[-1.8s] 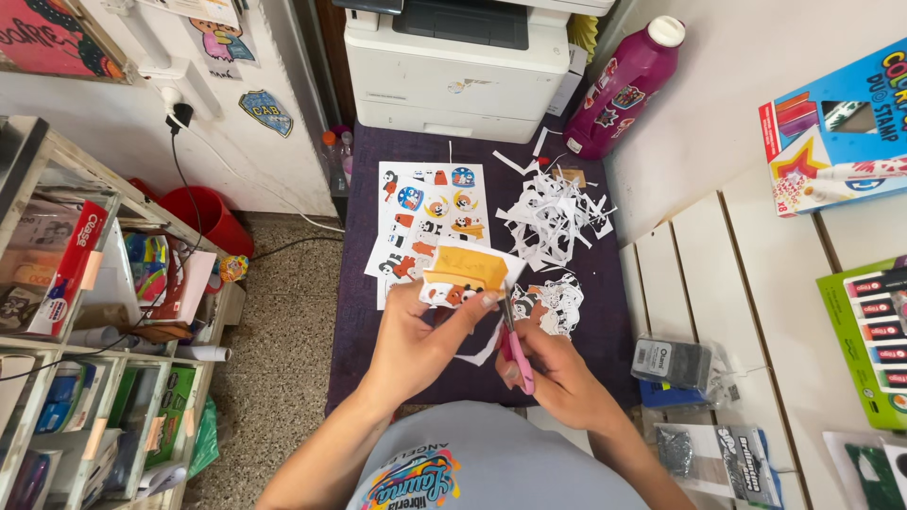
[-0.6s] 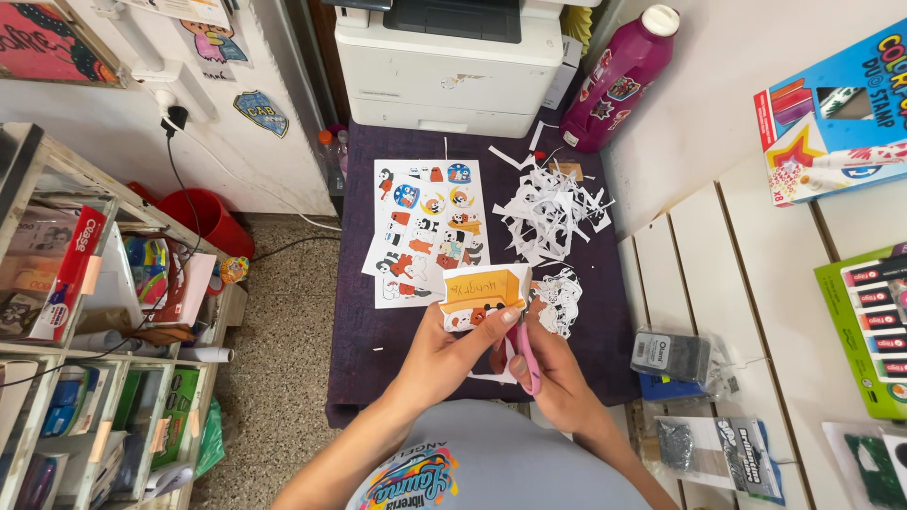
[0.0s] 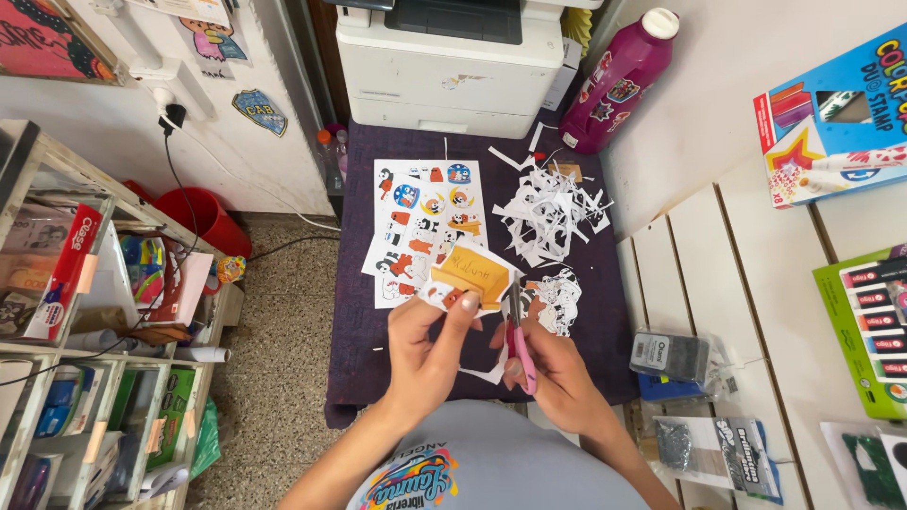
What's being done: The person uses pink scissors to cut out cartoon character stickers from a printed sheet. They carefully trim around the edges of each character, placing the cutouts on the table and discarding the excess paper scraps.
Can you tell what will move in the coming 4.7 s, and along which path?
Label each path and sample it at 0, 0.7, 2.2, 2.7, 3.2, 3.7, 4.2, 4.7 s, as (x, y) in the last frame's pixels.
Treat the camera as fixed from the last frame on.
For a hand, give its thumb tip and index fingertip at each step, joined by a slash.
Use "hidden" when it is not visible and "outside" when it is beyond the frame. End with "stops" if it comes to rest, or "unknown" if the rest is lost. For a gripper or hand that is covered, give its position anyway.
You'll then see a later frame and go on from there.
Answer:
pink scissors: (517, 340) (531, 337) (539, 340) (544, 339) (547, 334) (548, 331) (563, 320) (562, 233)
yellow box bear sticker: (471, 279) (484, 286) (488, 289) (496, 294) (502, 294) (510, 298) (531, 289) (514, 208)
left hand: (470, 301)/(477, 329) (488, 307)/(491, 332) (499, 292)/(488, 316) (508, 297)/(483, 322) (515, 296)/(505, 320) (522, 300)/(517, 316) (540, 301)/(521, 319) (520, 225)/(515, 223)
right hand: (508, 360)/(497, 353) (524, 361)/(514, 355) (530, 362)/(525, 355) (536, 362)/(530, 354) (544, 354)/(533, 350) (539, 350)/(543, 351) (550, 336)/(547, 336) (553, 238)/(552, 235)

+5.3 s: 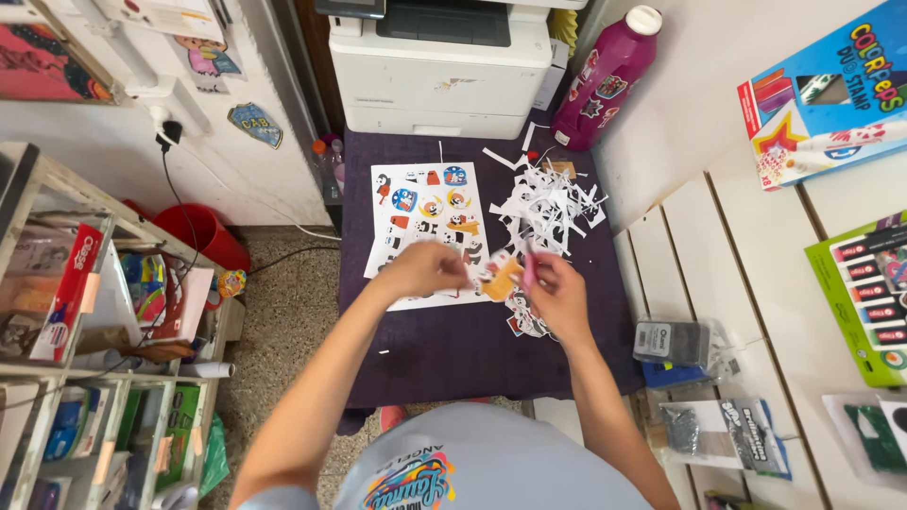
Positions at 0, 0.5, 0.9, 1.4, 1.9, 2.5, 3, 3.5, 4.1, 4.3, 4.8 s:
pink scissors: (529, 264) (538, 277) (518, 242) (530, 228) (522, 241) (553, 244) (564, 229) (531, 290) (533, 279) (532, 275) (527, 269)
yellow box bear sticker: (499, 279) (521, 298) (540, 314) stops
partly cut bear sticker sheet: (418, 229) (418, 229) (418, 229) (418, 229) (423, 235) (454, 178) (491, 158) (409, 160) (477, 186) (470, 186) (478, 187)
left hand: (469, 287)/(461, 282) (401, 377)/(401, 382) (365, 383)/(367, 387) (395, 270)/(360, 256) (390, 259)/(374, 251) (405, 233)/(397, 216) (440, 264)/(435, 235) (365, 226)/(363, 200) (392, 222)/(397, 187) (409, 237)/(392, 177) (420, 252)/(395, 182)
right hand: (521, 279)/(527, 259) (527, 276)/(536, 282) (509, 248)/(517, 248) (534, 239)/(536, 219) (523, 259)/(528, 235) (534, 248)/(535, 232) (544, 226)/(564, 210) (520, 319)/(511, 286) (530, 301)/(510, 271) (531, 294)/(507, 269) (532, 286)/(509, 272)

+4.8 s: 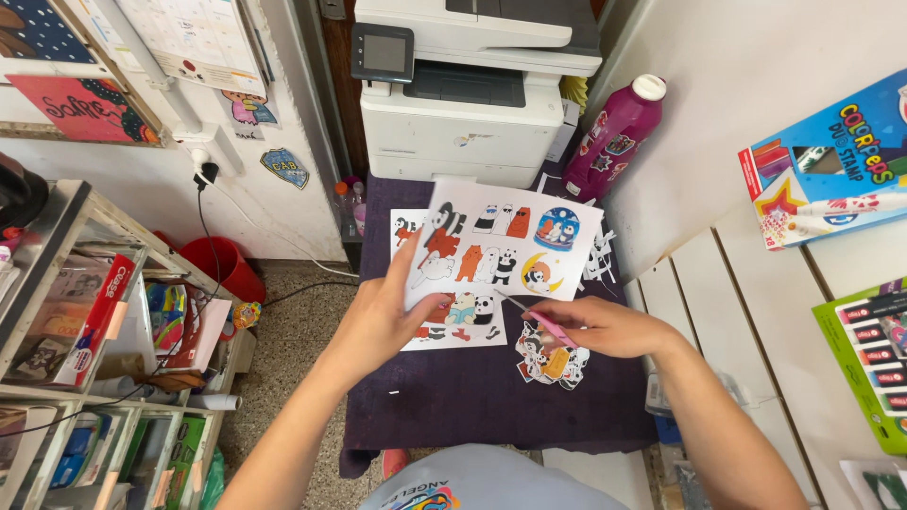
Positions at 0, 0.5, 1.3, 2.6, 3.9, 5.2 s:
pink scissors: (541, 322) (559, 336) (539, 344) (528, 346) (521, 324) (488, 352)
partly cut bear sticker sheet: (499, 252) (481, 257) (490, 283) (504, 284) (517, 278) (504, 303)
left hand: (441, 302)/(421, 236) (428, 304)/(405, 232) (441, 329)/(432, 244) (459, 362)/(442, 254) (445, 327)/(468, 266) (452, 364)/(480, 295)
right hand: (546, 339)/(524, 323) (565, 355)/(539, 344) (553, 361)/(522, 371) (538, 364)/(522, 362) (530, 342)/(514, 334) (499, 379)/(485, 369)

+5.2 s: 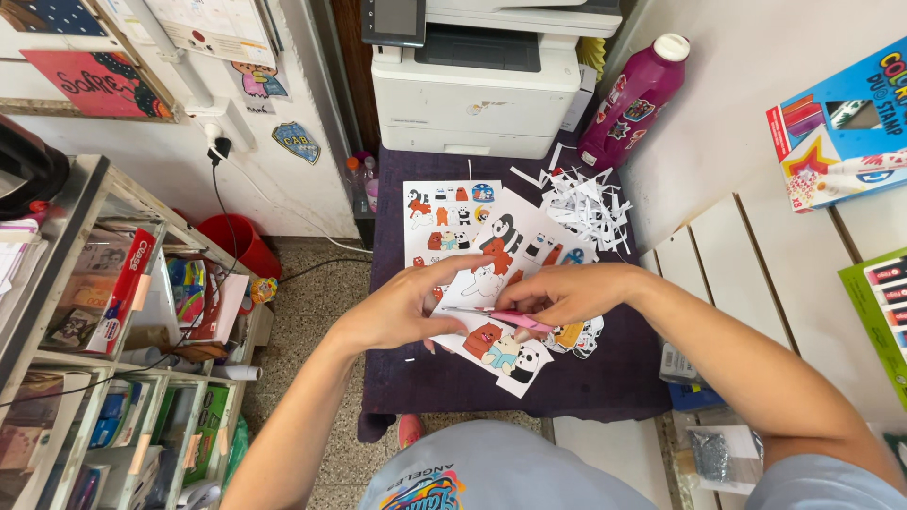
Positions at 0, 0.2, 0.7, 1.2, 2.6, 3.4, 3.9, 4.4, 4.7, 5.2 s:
pink scissors: (505, 316) (502, 318) (500, 305) (534, 312) (510, 303) (524, 344) (532, 325) stops
partly cut bear sticker sheet: (522, 264) (518, 261) (498, 235) (418, 209) (428, 245) stops
three reading bears sticker: hidden hidden (482, 354) (503, 317) (509, 343) (468, 280) (485, 289) stops
left hand: (469, 325)/(497, 257) (467, 329)/(494, 256) (455, 329)/(473, 244) (448, 303)/(408, 255) (495, 347)/(491, 328) (483, 294)/(485, 306) (517, 305)/(514, 328) (512, 303)/(503, 319) (513, 298)/(500, 309) (511, 309)/(506, 306)
right hand: (516, 341)/(501, 333) (512, 341)/(492, 334) (518, 315)/(484, 302) (536, 328)/(524, 309) (542, 313)/(511, 292) (515, 365)/(505, 351) (526, 346)/(512, 355) (526, 337)/(524, 353) (529, 350)/(514, 350) (525, 348)/(521, 354)

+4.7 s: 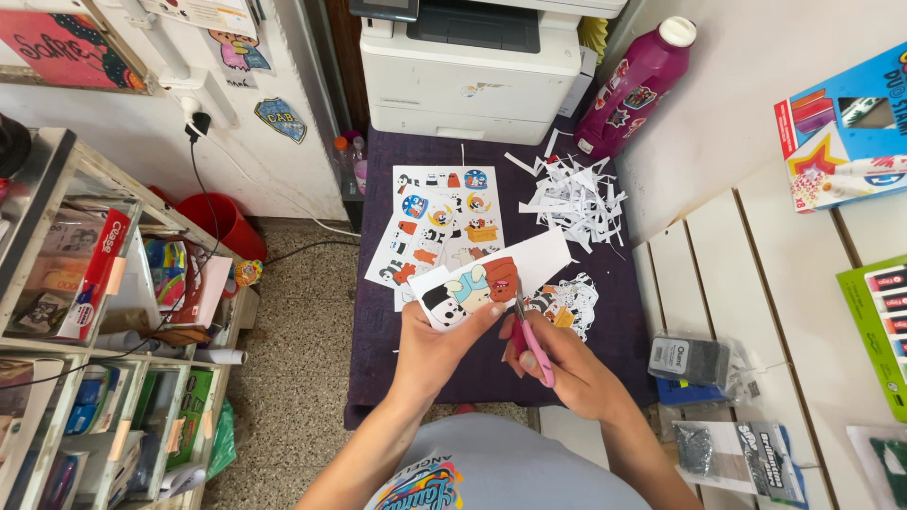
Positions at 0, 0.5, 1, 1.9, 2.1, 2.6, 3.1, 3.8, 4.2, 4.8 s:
three reading bears sticker: (475, 290) (476, 292) (474, 293) (472, 295) (464, 289) (475, 293) (459, 262) (474, 271) (484, 265) (497, 279)
left hand: (506, 297)/(493, 309) (504, 308)/(499, 304) (500, 306)/(494, 275) (512, 309)/(503, 301) (499, 303)/(489, 300) (496, 307)/(479, 327) (460, 292)/(467, 321) (481, 291)/(471, 330) (484, 290)/(461, 326) (494, 306)/(479, 339)
right hand: (522, 350)/(506, 349) (517, 348)/(512, 353) (519, 345)/(508, 344) (521, 341)/(508, 341) (521, 343)/(507, 338) (526, 341)/(501, 337) (512, 352)/(519, 376) (519, 361)/(514, 365) (547, 328)/(476, 307) (540, 351)/(532, 374)

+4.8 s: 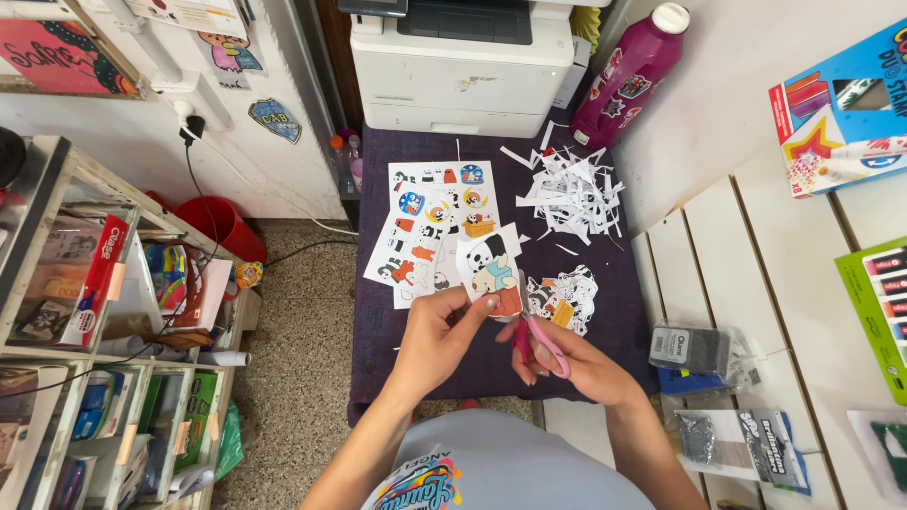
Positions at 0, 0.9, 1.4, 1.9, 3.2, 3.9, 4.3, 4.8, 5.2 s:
pink scissors: (531, 324) (528, 324) (528, 325) (530, 329) (533, 323) (534, 320) (526, 321) (479, 326) (501, 333)
three reading bears sticker: (493, 273) (492, 272) (492, 281) (494, 290) (496, 315) (485, 300) (460, 284) (422, 289) (437, 297)
left hand: (490, 301)/(477, 333) (491, 295)/(479, 332) (484, 311)/(471, 341) (493, 312)/(476, 343) (492, 341)/(474, 368) (465, 316)/(451, 349) (424, 280)/(431, 315) (448, 275)/(453, 294) (468, 292)/(471, 296)
right hand: (536, 344)/(529, 367) (522, 343)/(511, 354) (526, 348)/(521, 360) (527, 349)/(517, 355) (529, 344)/(522, 351) (528, 341)/(515, 342) (521, 347)/(511, 343) (470, 348)/(467, 346) (496, 352)/(489, 356)

